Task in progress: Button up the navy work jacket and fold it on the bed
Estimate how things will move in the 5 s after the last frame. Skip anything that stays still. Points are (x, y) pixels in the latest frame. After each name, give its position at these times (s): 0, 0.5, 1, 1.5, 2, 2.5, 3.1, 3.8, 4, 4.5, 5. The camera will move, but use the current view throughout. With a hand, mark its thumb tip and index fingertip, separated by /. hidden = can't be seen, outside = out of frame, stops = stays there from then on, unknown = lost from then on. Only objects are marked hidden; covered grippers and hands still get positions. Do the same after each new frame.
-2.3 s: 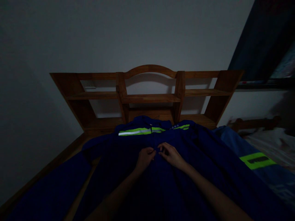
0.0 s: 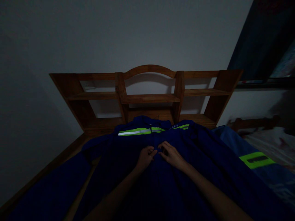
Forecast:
left hand: (157, 151)/(156, 152) (158, 151)/(156, 152) (158, 151)/(156, 152) (158, 150)/(156, 153) (157, 149)/(157, 153) (158, 149)/(158, 153) (156, 147)/(156, 152) (158, 150)/(155, 153) (158, 152)/(155, 155) (159, 150)/(155, 158) (163, 173)/(156, 171)
right hand: (161, 154)/(159, 149) (162, 153)/(159, 149) (162, 153)/(159, 149) (162, 153)/(159, 149) (162, 153)/(159, 149) (162, 153)/(160, 149) (160, 152)/(159, 149) (162, 150)/(160, 150) (162, 150)/(160, 150) (163, 148)/(160, 149) (163, 146)/(161, 147)

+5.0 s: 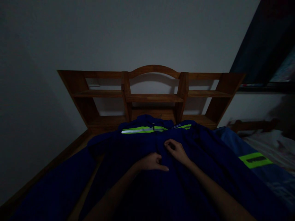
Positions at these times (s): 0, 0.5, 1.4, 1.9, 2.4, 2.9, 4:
navy work jacket with reflective stripes: (159, 169) (154, 175) (154, 176) (156, 176) (160, 180) (163, 184) (161, 179)
left hand: (167, 169)/(160, 167) (161, 187)/(162, 175) (164, 179)/(163, 176) (165, 177)/(164, 174) (164, 185)/(167, 188) (166, 190)/(170, 189) (165, 187)/(164, 185)
right hand: (167, 144)/(165, 145) (173, 186)/(165, 183) (173, 188)/(165, 179) (173, 185)/(167, 177) (176, 188)/(169, 185) (174, 191)/(173, 190) (173, 190)/(171, 188)

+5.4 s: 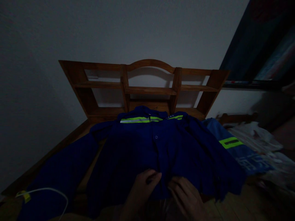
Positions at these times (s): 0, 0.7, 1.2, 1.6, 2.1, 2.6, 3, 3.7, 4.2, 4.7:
left hand: (160, 174)/(161, 179) (162, 179)/(164, 176) (167, 187)/(169, 183) (164, 183)/(166, 186) (164, 184)/(166, 185) (164, 186)/(168, 185) (163, 186)/(167, 187) (163, 184)/(161, 185) (165, 187)/(164, 187) (140, 186)/(136, 176)
right hand: (174, 192)/(168, 183) (181, 181)/(179, 178) (177, 182)/(172, 178) (177, 189)/(171, 185) (176, 190)/(171, 184) (174, 188)/(172, 188) (172, 186)/(170, 187) (171, 189)/(168, 188) (171, 183)/(171, 188) (194, 184)/(192, 168)

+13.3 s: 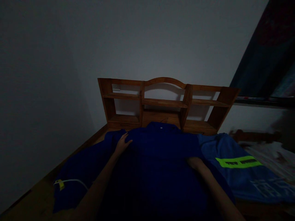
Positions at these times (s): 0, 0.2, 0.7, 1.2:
left hand: (132, 140)/(130, 135) (132, 141)/(130, 135) (132, 140)/(131, 136) (105, 162)/(103, 155)

